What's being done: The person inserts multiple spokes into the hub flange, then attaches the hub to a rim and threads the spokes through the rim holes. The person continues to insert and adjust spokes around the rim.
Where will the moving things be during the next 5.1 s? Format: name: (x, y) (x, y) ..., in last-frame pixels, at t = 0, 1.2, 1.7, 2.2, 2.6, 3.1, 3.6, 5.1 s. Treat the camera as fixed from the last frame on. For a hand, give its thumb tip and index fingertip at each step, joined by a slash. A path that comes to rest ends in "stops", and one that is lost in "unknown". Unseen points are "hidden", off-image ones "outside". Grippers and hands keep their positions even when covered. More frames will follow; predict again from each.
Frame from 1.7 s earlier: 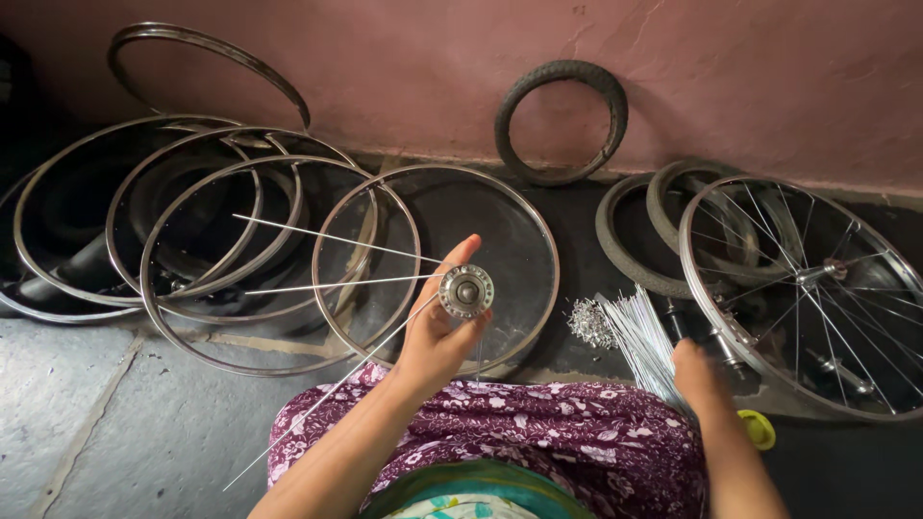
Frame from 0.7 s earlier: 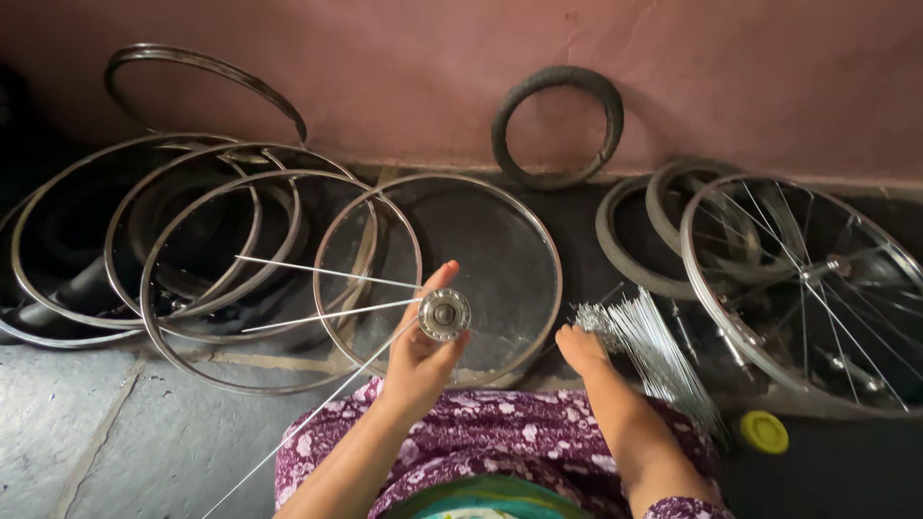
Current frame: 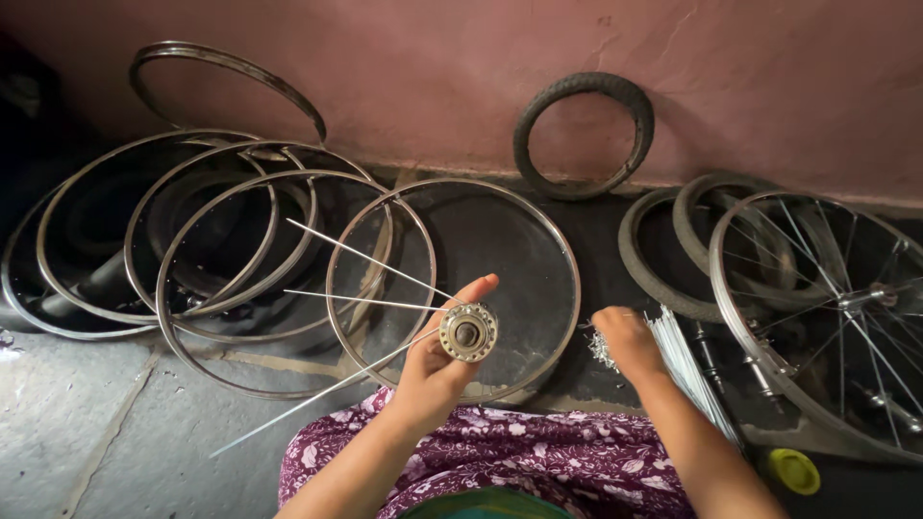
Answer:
silver wheel hub with spokes: (467, 333) (497, 396) (499, 394) (521, 378) (496, 331) (457, 295) (473, 317) (487, 350)
thin steel spoke: (588, 326) outside outside (605, 423) hidden hidden hidden hidden
left hand: (486, 350)/(483, 284) (504, 404)/(529, 376) (511, 401)/(526, 388) (525, 398)/(536, 341) (501, 358)/(502, 319) (470, 304)/(463, 297) (479, 312)/(488, 300) (496, 363)/(497, 348)
right hand: (606, 323)/(597, 319) outside outside (619, 415)/(619, 402) (612, 327)/(614, 291) (678, 419)/(696, 416) (700, 408)/(708, 412) outside

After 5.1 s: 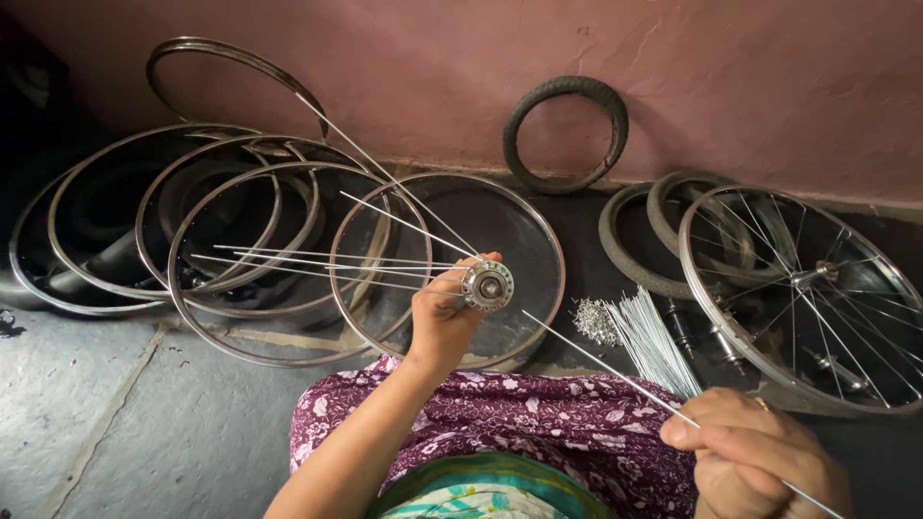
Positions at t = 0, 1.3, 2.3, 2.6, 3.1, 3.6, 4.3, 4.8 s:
silver wheel hub with spokes: (487, 285) (511, 299) (511, 275) (504, 272) (495, 277) (498, 288) (523, 294) (509, 274)
thin steel spoke: (681, 415) (554, 250) hidden hidden hidden hidden hidden hidden
thin steel spoke: hidden hidden hidden hidden (671, 333) (637, 337) (607, 248) hidden
left hand: (495, 298)/(496, 281) (508, 314)/(521, 296) (503, 293)/(516, 265) (499, 290)/(513, 266) (489, 294)/(501, 274) (488, 304)/(501, 288) (490, 312)/(521, 283) (486, 294)/(509, 265)
right hand: (756, 470)/(723, 428) (542, 285)/(536, 272) (682, 384)/(688, 386) (689, 381)/(694, 386) (802, 379)/(784, 374) (772, 426)/(760, 368) (599, 249)/(584, 261) (668, 317)/(666, 306)

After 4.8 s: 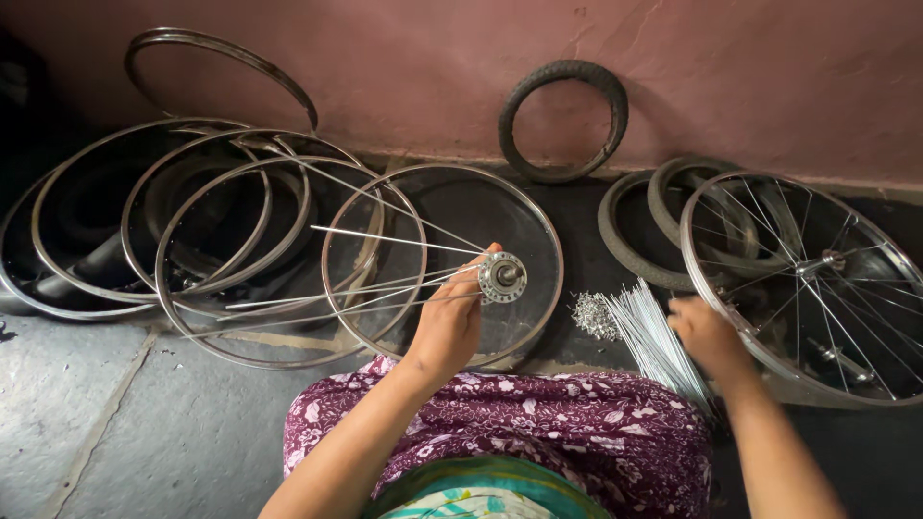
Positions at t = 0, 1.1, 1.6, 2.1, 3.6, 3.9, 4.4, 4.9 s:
silver wheel hub with spokes: (500, 277) (504, 269) (497, 286) (497, 290) (512, 299) (510, 297) (516, 298) (521, 303)
thin steel spoke: hidden (704, 267) hidden hidden (516, 351) hidden hidden hidden
left hand: (477, 298)/(499, 268) (484, 290)/(502, 258) (471, 307)/(491, 271) (472, 312)/(493, 277) (475, 324)/(507, 287) (476, 319)/(507, 283) (485, 320)/(514, 289) (502, 327)/(522, 294)
right hand: (669, 313)/(667, 302) (811, 357)/(799, 351) unknown

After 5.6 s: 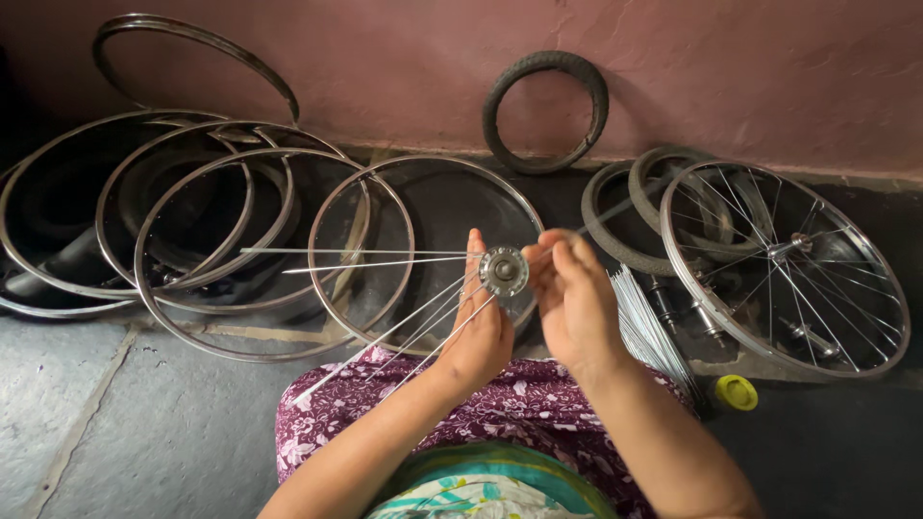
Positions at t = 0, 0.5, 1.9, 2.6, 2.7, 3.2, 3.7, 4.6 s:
silver wheel hub with spokes: (503, 271) (549, 209) (610, 254) (679, 359) (693, 354) (700, 358) (698, 360) (688, 356)
silver bicycle rim: (428, 257) (428, 257) (428, 257) (427, 256) (427, 256) (429, 254) (428, 227) (457, 173)
left hand: (495, 312)/(485, 251) (531, 341)/(539, 289) (524, 345)/(529, 318) (349, 284)/(323, 300) (351, 284)/(336, 300) (353, 277)/(349, 289) (357, 258)/(339, 247) (460, 278)/(427, 240)
right hand: (561, 242)/(546, 238) (587, 131)/(567, 137) (687, 236)/(663, 241) (689, 375)/(704, 384) (687, 366)/(719, 374) (709, 362)/(729, 378) (741, 383)/(730, 369) (741, 381)/(733, 347)

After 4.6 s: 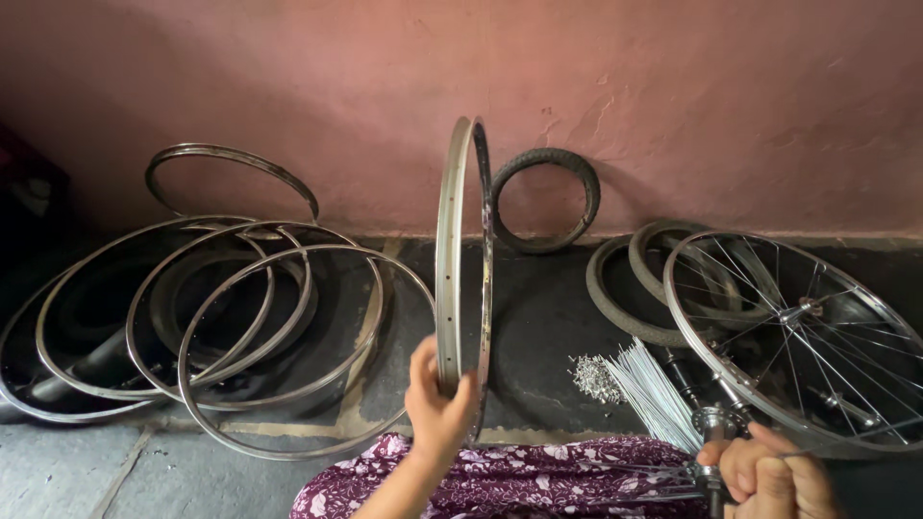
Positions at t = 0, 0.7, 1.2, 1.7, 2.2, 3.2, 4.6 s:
silver wheel hub with spokes: (714, 444) (738, 397) (664, 316) (619, 373) (635, 378) (621, 387) (584, 366)
silver bicycle rim: (463, 274) (496, 294) (487, 287) (471, 293) (477, 304) (493, 308) (489, 314)
left hand: (472, 369)/(438, 332) (513, 327)/(476, 260) (503, 397)/(467, 340) (495, 310)/(426, 244) (499, 322)/(458, 252) (506, 453)/(476, 391) (503, 474)/(471, 422)
right hand: (775, 471)/(759, 433) (796, 414)/(797, 400) (689, 312)/(687, 286) (622, 354)/(620, 334) (628, 373)/(625, 353) (608, 375)/(605, 354) (563, 342)/(557, 318)

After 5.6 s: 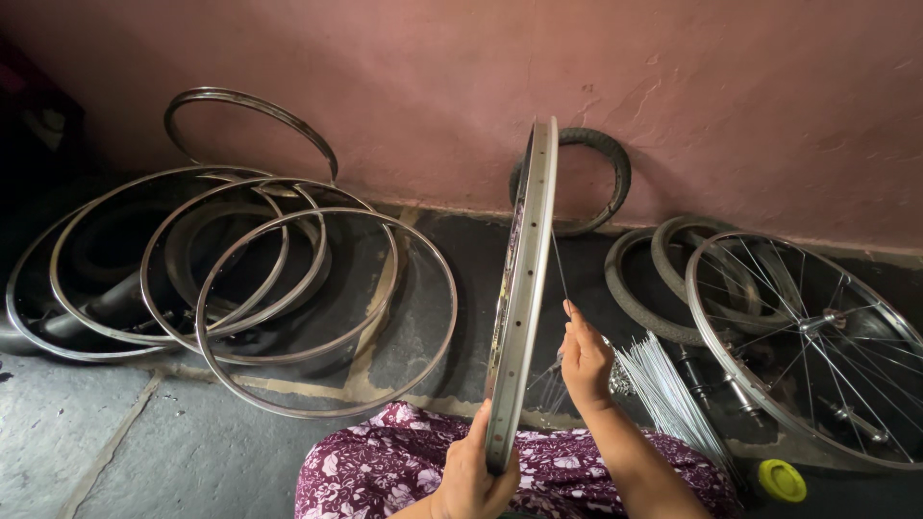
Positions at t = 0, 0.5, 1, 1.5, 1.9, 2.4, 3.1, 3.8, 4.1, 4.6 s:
silver wheel hub with spokes: (584, 358) (562, 345) (565, 341) (540, 345) (537, 340) (532, 333) (547, 325) (539, 341) (527, 337) (507, 330)
silver bicycle rim: (521, 294) (525, 300) (523, 304) (524, 304) (530, 304) (524, 305) (534, 292) (529, 309) (522, 308) (521, 314)
small metal spoke nipple: hidden hidden hidden hidden hidden hidden hidden hidden (624, 224) (558, 153)
left hand: (511, 453)/(483, 399) (511, 460)/(485, 413) (553, 307)/(507, 237) (570, 215)/(561, 222) (578, 230)/(566, 225) (566, 239)/(565, 238) (573, 236)/(566, 232) (574, 244)/(566, 240) (563, 246)/(556, 243) (571, 248)/(562, 247)
right hand: (572, 327)/(568, 304) (560, 312)/(558, 287) (552, 313)/(548, 287) (544, 310)/(539, 288) (541, 301)/(539, 283) (567, 333)/(564, 312) (617, 353)/(619, 363) (619, 313)/(626, 315) (630, 228)/(630, 226) (567, 154)/(564, 141)

